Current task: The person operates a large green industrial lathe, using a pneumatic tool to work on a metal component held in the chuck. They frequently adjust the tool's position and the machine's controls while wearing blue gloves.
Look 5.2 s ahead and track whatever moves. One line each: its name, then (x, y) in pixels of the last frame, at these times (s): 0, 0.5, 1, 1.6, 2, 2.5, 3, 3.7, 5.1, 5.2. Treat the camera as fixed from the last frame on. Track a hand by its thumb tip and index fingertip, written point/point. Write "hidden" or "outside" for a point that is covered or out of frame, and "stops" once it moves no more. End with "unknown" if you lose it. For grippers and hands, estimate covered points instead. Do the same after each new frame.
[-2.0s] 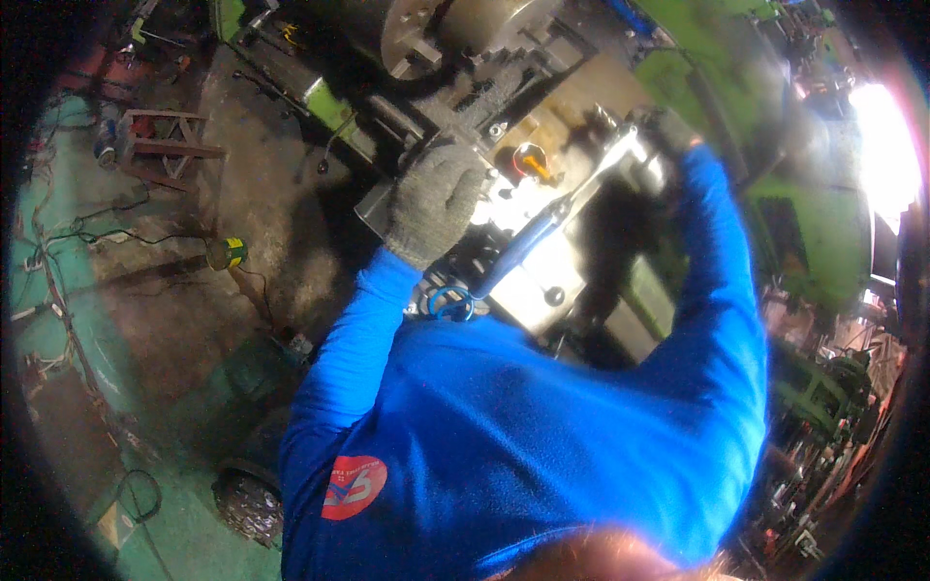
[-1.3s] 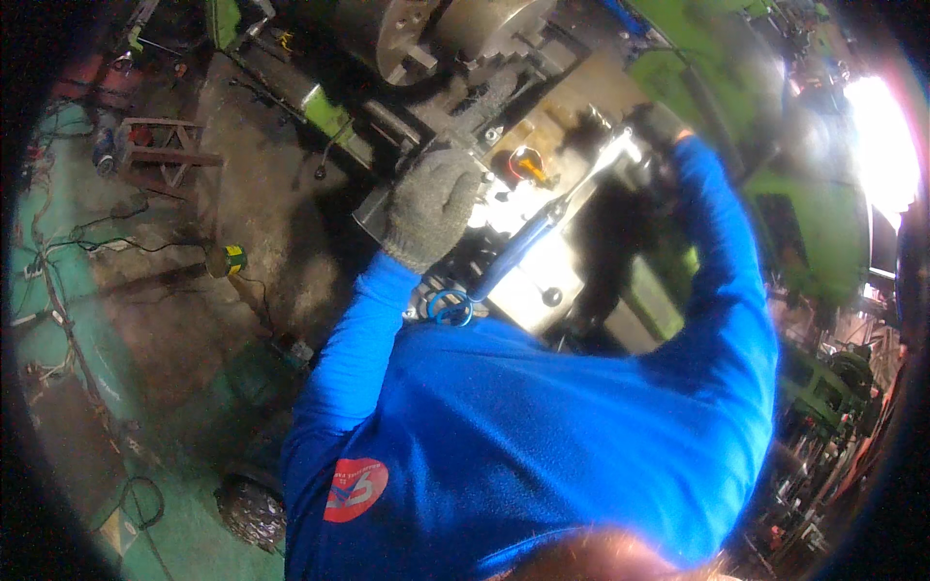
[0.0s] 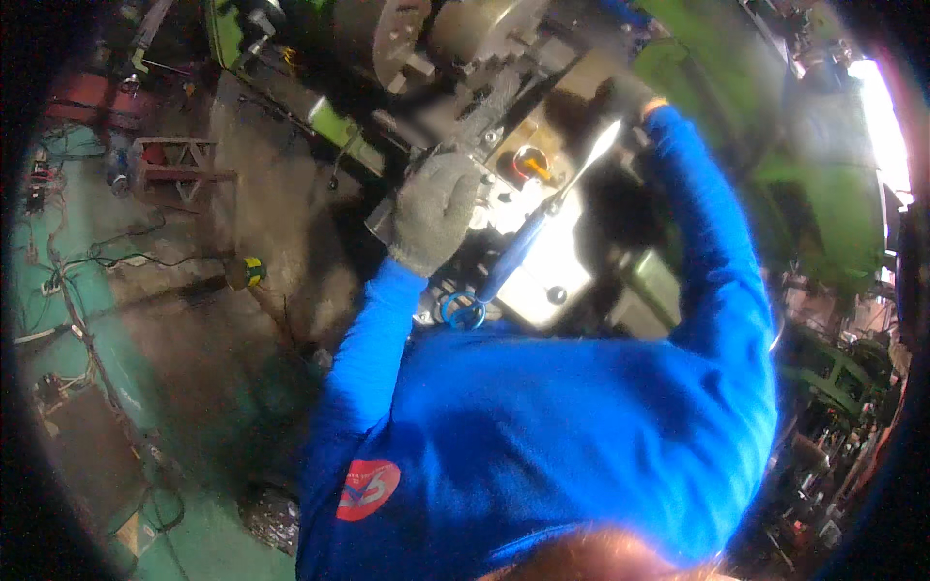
steel T-handle drill chuck key: (618, 99) (624, 132) (624, 132) (624, 132) (654, 136) (662, 141) (657, 130) (648, 115) (634, 137) (628, 133)
left hand: (474, 177)/(473, 167) (472, 182)/(476, 169) (545, 187)/(542, 170) (526, 163)/(516, 164) (518, 198)/(511, 180) (507, 211)/(498, 202) (504, 210)/(496, 201) (501, 212)/(495, 200) stops
right hand: (604, 116)/(601, 102) (681, 109)/(692, 78) (579, 140)/(549, 140) (550, 179)/(536, 172) (646, 131)/(655, 121) (644, 133)/(649, 117) (653, 137)/(642, 119) (646, 135)/(639, 121) (632, 133)/(625, 132) (633, 128)/(626, 128)

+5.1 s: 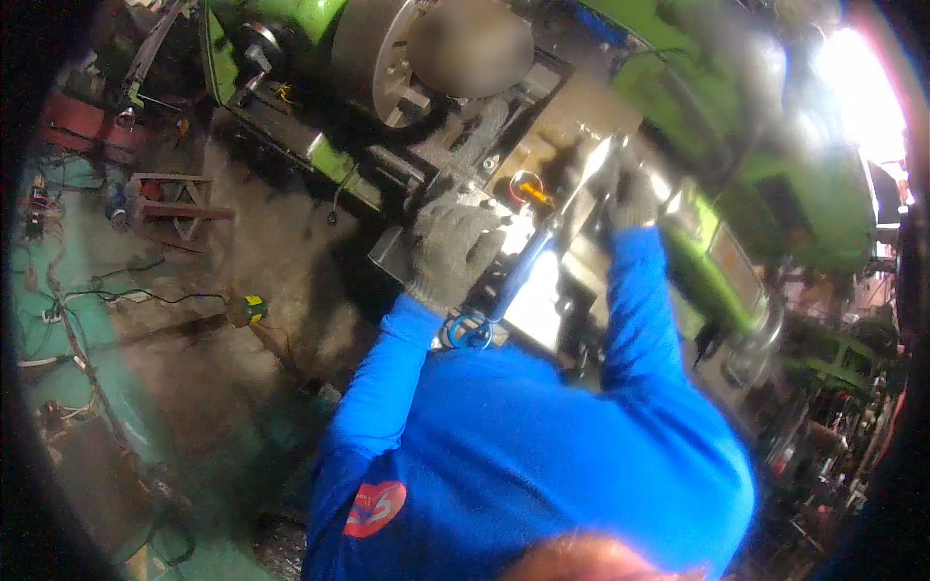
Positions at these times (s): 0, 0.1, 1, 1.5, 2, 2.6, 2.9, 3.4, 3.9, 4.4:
left hand: (499, 235)/(495, 221) (497, 231)/(492, 220) (498, 218)/(492, 209) (505, 209)/(498, 195) (492, 200)/(492, 183) (466, 189)/(457, 164) (464, 197)/(462, 176) (499, 233)/(494, 226) (505, 244)/(498, 226) (505, 246)/(496, 226)
right hand: (615, 147)/(608, 147) (615, 141)/(609, 142) (535, 266)/(543, 257) (546, 347)/(564, 334) (536, 435)/(541, 432) (545, 427)/(550, 426) (559, 430)/(562, 429) (651, 283)/(647, 281) (649, 136)/(642, 123) (631, 137)/(625, 136)

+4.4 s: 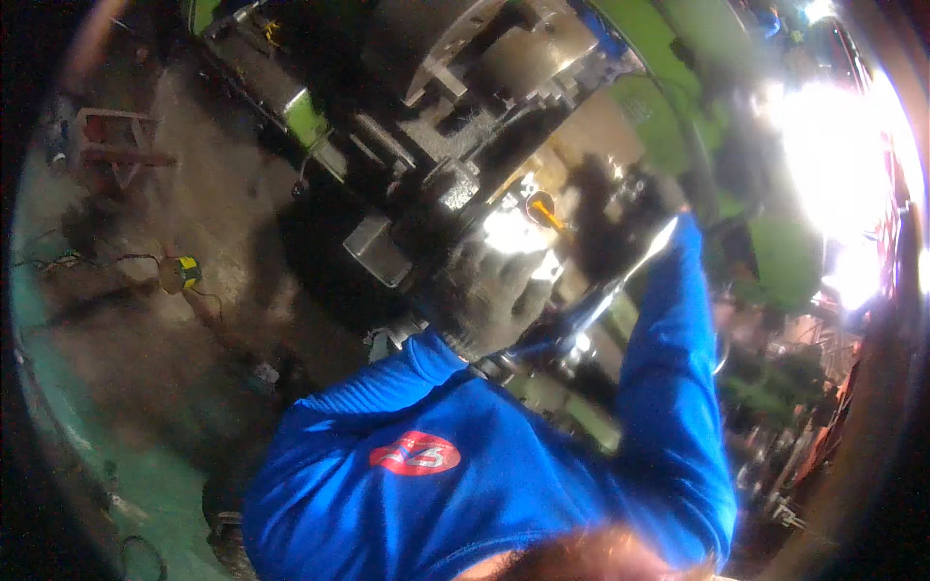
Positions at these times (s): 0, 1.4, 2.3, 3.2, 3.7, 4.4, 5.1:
green lathe tailstock: (681, 302) (681, 302) (679, 299) (671, 286) (675, 282) (685, 291) (690, 278)
steel T-handle drill chuck key: (625, 189) (602, 142) stops
left hand: (542, 283)/(539, 261) (485, 225)/(466, 197) (487, 225)/(472, 196) (487, 227)/(478, 196) (495, 231)/(485, 194) (474, 242)/(476, 205) (560, 165)/(566, 144)
right hand: (635, 172)/(628, 167) (707, 359)/(704, 359) (708, 363)/(707, 360) (703, 346)/(701, 342) (708, 342)/(705, 336) (715, 321)/(710, 330) (711, 333)/(708, 348)

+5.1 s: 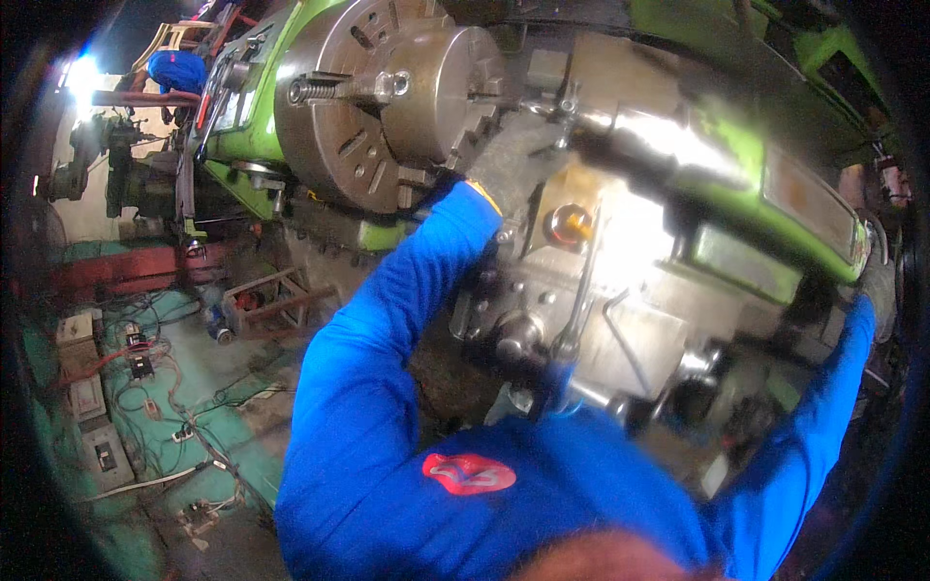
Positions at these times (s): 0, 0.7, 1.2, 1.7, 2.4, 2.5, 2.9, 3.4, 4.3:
large round steel lathe chuck: (385, 102) (385, 102) (385, 102) (385, 102) (406, 96) stops
left hand: (565, 165)/(559, 138) (578, 157)/(565, 148) (581, 158)/(575, 152) (574, 155)/(573, 142) (342, 45)/(299, 42) (349, 41)/(307, 36) (347, 43)/(296, 45) (357, 34)/(307, 30) (345, 57)/(295, 42)
right hand: (879, 238)/(884, 258) (879, 244)/(883, 260) (876, 250)/(878, 265) (876, 265)/(876, 277) (885, 251)/(883, 259) (889, 269)/(881, 271) (891, 273)/(879, 266) (891, 261)/(878, 241) (879, 266)/(881, 249)

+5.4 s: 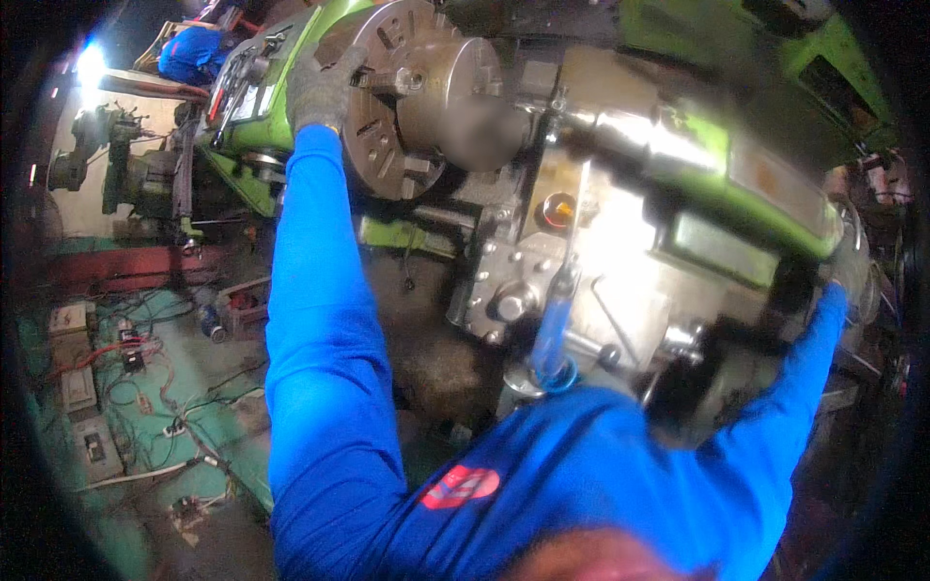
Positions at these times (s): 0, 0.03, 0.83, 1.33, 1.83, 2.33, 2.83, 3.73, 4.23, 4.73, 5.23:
left hand: (363, 54)/(318, 41) (363, 52)/(317, 39) (355, 61)/(371, 31) (362, 50)/(313, 40) (364, 58)/(323, 33) (354, 60)/(369, 32) (362, 37)/(326, 21) (365, 37)/(334, 35) (367, 36)/(323, 24) (368, 37)/(324, 28) (370, 39)/(342, 27)
right hand: (848, 222)/(859, 213) (845, 220)/(856, 211) (856, 236)/(863, 236) (856, 231)/(863, 231) (856, 232)/(861, 233) (862, 251)/(862, 250) unknown

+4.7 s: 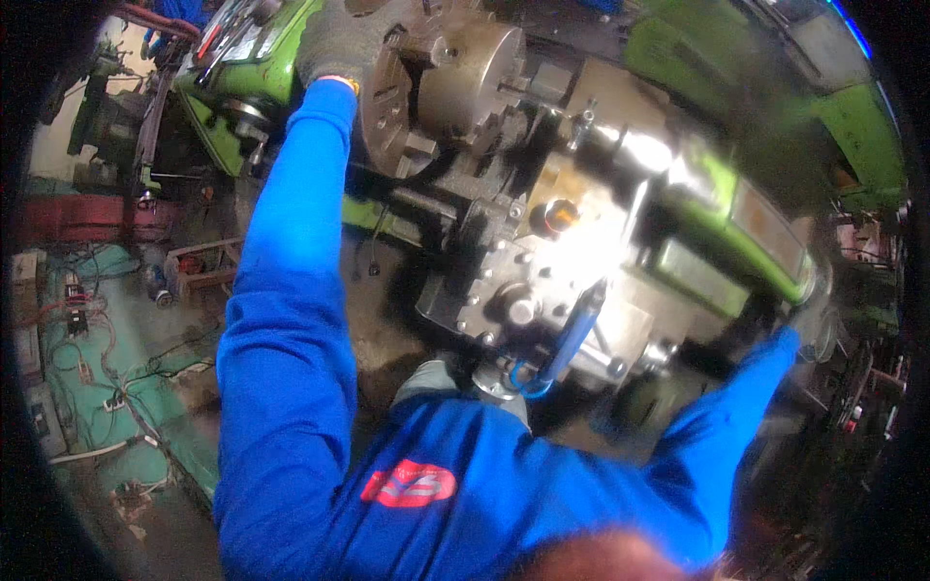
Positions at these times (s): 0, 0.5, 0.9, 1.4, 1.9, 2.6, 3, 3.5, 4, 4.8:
large round steel lathe chuck: (424, 76) (424, 77) (423, 72) (423, 73) (423, 70) (418, 42) (428, 37) (426, 43) (419, 43) (426, 35)
steel tailstock handwheel: hidden hidden (814, 299) (815, 300) (816, 305) (809, 271) (809, 271) (809, 271) (814, 298) (822, 301)
left hand: outside outside (396, 9)/outside (397, 11)/outside (392, 17)/outside (391, 42)/(350, 3) (383, 47)/(318, 24) (372, 83)/(319, 49) (383, 40)/outside (410, 29)/outside

